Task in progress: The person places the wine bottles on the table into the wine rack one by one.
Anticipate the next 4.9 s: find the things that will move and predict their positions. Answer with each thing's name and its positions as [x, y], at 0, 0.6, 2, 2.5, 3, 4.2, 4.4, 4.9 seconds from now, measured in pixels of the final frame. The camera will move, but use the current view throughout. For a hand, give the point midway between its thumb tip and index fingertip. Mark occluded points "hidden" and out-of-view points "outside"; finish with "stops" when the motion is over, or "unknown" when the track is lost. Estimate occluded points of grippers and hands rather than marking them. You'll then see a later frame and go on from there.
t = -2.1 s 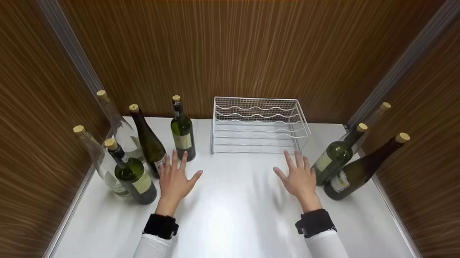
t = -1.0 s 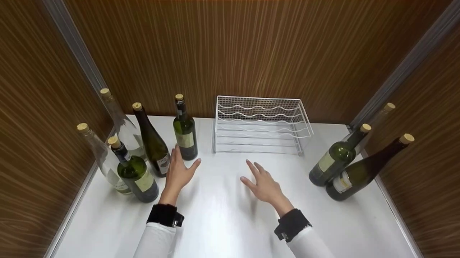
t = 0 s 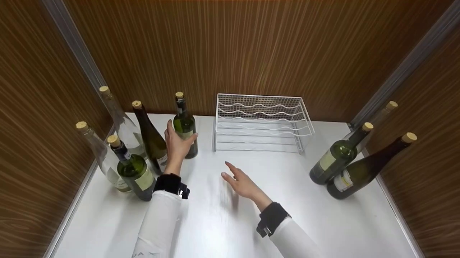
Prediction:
green wine bottle with pale label: [185, 130] [185, 129] [207, 149] [208, 156] [212, 162] [206, 162] [207, 159] [211, 151]
left hand: [187, 125] [190, 119] [214, 146] [219, 156] [223, 162] [212, 169] [207, 167] [208, 167]
right hand: [228, 166] [226, 165] [230, 159] [232, 161] [231, 170] [226, 183] [227, 182] [232, 179]

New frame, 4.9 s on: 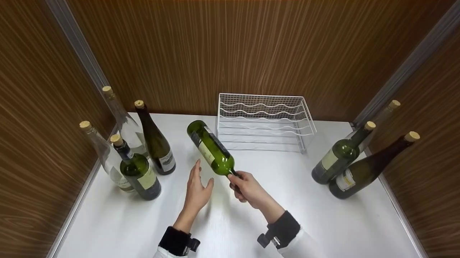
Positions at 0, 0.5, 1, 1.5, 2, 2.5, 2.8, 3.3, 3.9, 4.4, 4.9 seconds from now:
green wine bottle with pale label: [213, 150] [224, 153] [241, 166] [262, 164] [276, 160] [286, 155] [291, 152] [295, 149] [293, 144] [292, 140] [292, 139]
left hand: [210, 166] [217, 169] [219, 171] [223, 172] [234, 173] [248, 177] [254, 180] [259, 181] [264, 181] [265, 181] unknown
right hand: [233, 178] [248, 183] [266, 193] [282, 192] [290, 187] [296, 181] [299, 178] [301, 173] [299, 164] [298, 159] [300, 157]

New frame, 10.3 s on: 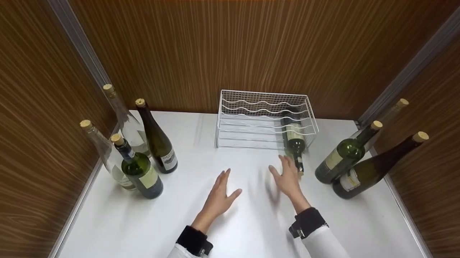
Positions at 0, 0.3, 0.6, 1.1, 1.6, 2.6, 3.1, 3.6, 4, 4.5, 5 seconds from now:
green wine bottle with pale label: [140, 171] [140, 171] [140, 171] [140, 171] [140, 171] [141, 172] [144, 172] [156, 171] [171, 174] [185, 179] [195, 184]
left hand: [239, 176] [225, 172] [210, 169] [179, 165] [141, 165] [144, 164] [149, 165] [162, 167] [179, 168] [197, 175] [208, 180]
right hand: [279, 159] [269, 163] [260, 167] [248, 174] [238, 177] [232, 178] stops

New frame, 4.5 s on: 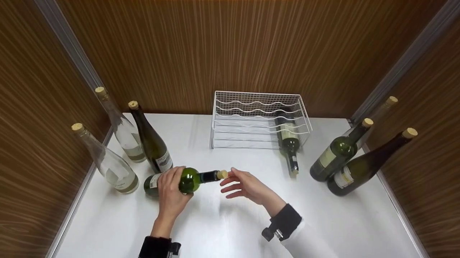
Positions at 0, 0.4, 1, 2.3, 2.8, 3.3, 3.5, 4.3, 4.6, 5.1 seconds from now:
green wine bottle with pale label: [180, 181] [191, 185] [200, 187] [222, 175] [233, 175] [248, 170] [252, 167] [269, 154] [269, 149] [268, 143]
left hand: [192, 177] [203, 181] [214, 184] [220, 181] [218, 181] [226, 180] [230, 179] [240, 181] unknown
right hand: [230, 173] [229, 176] [229, 193] [250, 196] [262, 197] [274, 196] [276, 195] [279, 182] [276, 176] [274, 167]

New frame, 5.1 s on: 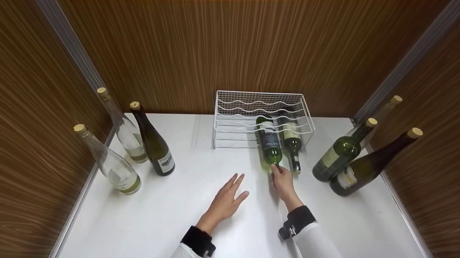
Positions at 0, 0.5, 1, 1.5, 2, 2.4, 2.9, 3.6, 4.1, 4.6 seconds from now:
green wine bottle with pale label: [270, 143] [272, 138] [270, 135] stops
right hand: [276, 167] [276, 159] [275, 155] [272, 155] [274, 155] [276, 152] [275, 153] stops

